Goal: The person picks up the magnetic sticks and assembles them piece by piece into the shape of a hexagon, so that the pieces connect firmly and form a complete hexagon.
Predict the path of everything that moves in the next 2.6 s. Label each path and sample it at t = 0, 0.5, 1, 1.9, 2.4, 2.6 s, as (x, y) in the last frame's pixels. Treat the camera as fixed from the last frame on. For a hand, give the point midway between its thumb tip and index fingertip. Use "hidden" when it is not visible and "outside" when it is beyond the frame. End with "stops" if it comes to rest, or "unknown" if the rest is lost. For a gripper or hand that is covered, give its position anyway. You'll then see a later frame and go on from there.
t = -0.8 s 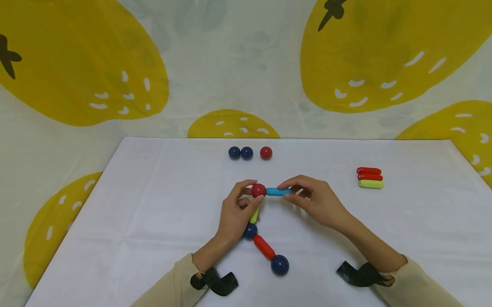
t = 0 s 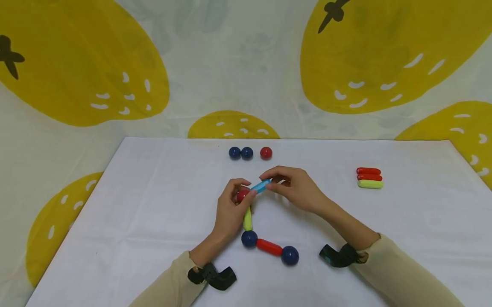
right hand: (269, 183) (264, 181) (273, 169) (271, 152) stops

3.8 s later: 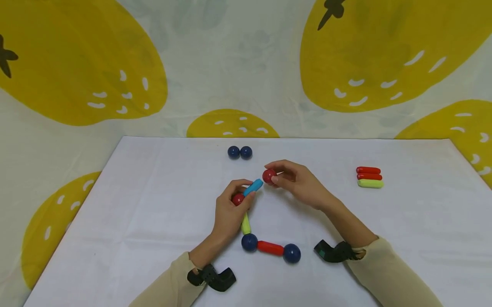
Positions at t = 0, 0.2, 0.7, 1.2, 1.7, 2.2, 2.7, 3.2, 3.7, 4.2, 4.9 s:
magnetic ball-and-stick chain: (249, 242) (248, 242) (253, 244) (253, 250) (254, 255) stops
light blue magnetic stick: (253, 188) (254, 188) (255, 190) (253, 194) (247, 200) stops
red magnetic ball: (269, 176) (268, 177) (267, 176) (263, 180) (255, 183) stops
lime green magnetic stick: (371, 183) (371, 183) (371, 183) (371, 183) (371, 183) (371, 183) (371, 183) (371, 183) (371, 183) (371, 185) (350, 180)
right hand: (275, 174) (273, 176) (273, 175) (269, 178) (265, 181) (275, 177) (350, 175) (390, 183) (393, 187) (385, 190) (363, 187)

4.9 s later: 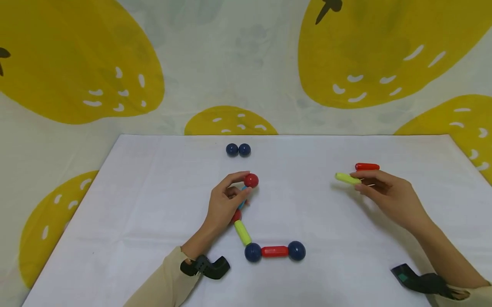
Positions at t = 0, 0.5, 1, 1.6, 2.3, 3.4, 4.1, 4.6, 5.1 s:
light blue magnetic stick: (243, 199) (243, 198) (243, 199) (242, 197) (230, 206) stops
red magnetic ball: (251, 181) (251, 180) (252, 181) (250, 179) (233, 182) stops
lime green magnetic stick: (348, 178) (308, 178) (282, 180) (269, 180) (251, 176) stops
dark blue magnetic ball: (244, 150) (244, 150) (244, 150) (244, 150) (244, 150) (244, 150) (258, 156) (268, 165) (267, 172)
right hand: (361, 184) (320, 181) (293, 183) (279, 182) (261, 174) (250, 152) (259, 158) (271, 166) (271, 172)

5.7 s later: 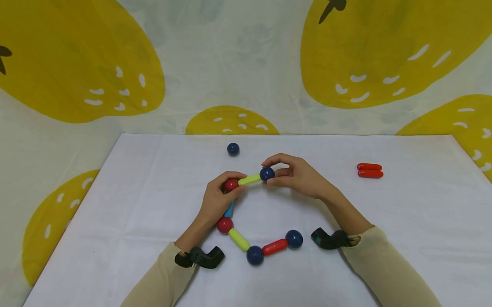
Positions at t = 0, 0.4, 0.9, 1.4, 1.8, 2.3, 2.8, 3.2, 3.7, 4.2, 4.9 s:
red magnetic ball: (231, 185) (231, 186) (229, 186) (228, 185) (227, 185) (221, 187) stops
lime green magnetic stick: (249, 179) (249, 181) (247, 180) (245, 178) (245, 179) (236, 180) stops
dark blue magnetic ball: (267, 175) (267, 175) (264, 174) (263, 171) (262, 173) (251, 172) (250, 171) (248, 171) stops
red magnetic stick: (371, 173) (371, 173) (371, 173) (371, 173) (371, 173) (371, 173) (372, 175) (372, 179) (374, 177) (353, 170) (314, 166)
right hand: (271, 175) (282, 178) (333, 178) (383, 181) (389, 180) (383, 180) (382, 181) (384, 182) (386, 179) (365, 174) (325, 168)

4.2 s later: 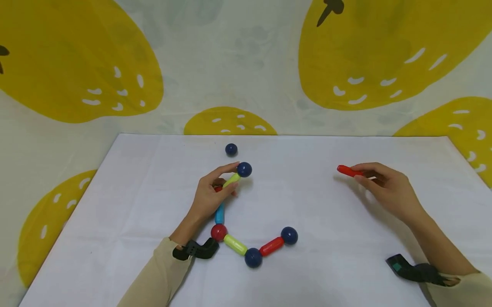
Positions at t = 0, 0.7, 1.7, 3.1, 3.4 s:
magnetic ball-and-stick chain: (253, 258) (254, 257) (252, 258) (260, 265) (264, 269)
light blue magnetic stick: (220, 213) (220, 213) (219, 214) (218, 226) (217, 233)
red magnetic ball: (218, 188) (219, 189) (218, 190) (216, 206) (212, 214)
lime green magnetic stick: (231, 180) (232, 180) (232, 180) (225, 192) (220, 198)
dark blue magnetic ball: (244, 170) (244, 170) (244, 170) (235, 176) (229, 180)
red magnetic stick: (350, 171) (312, 167) (272, 175) (254, 173) (246, 174)
right hand: (362, 175) (323, 169) (281, 177) (261, 173) (255, 173)

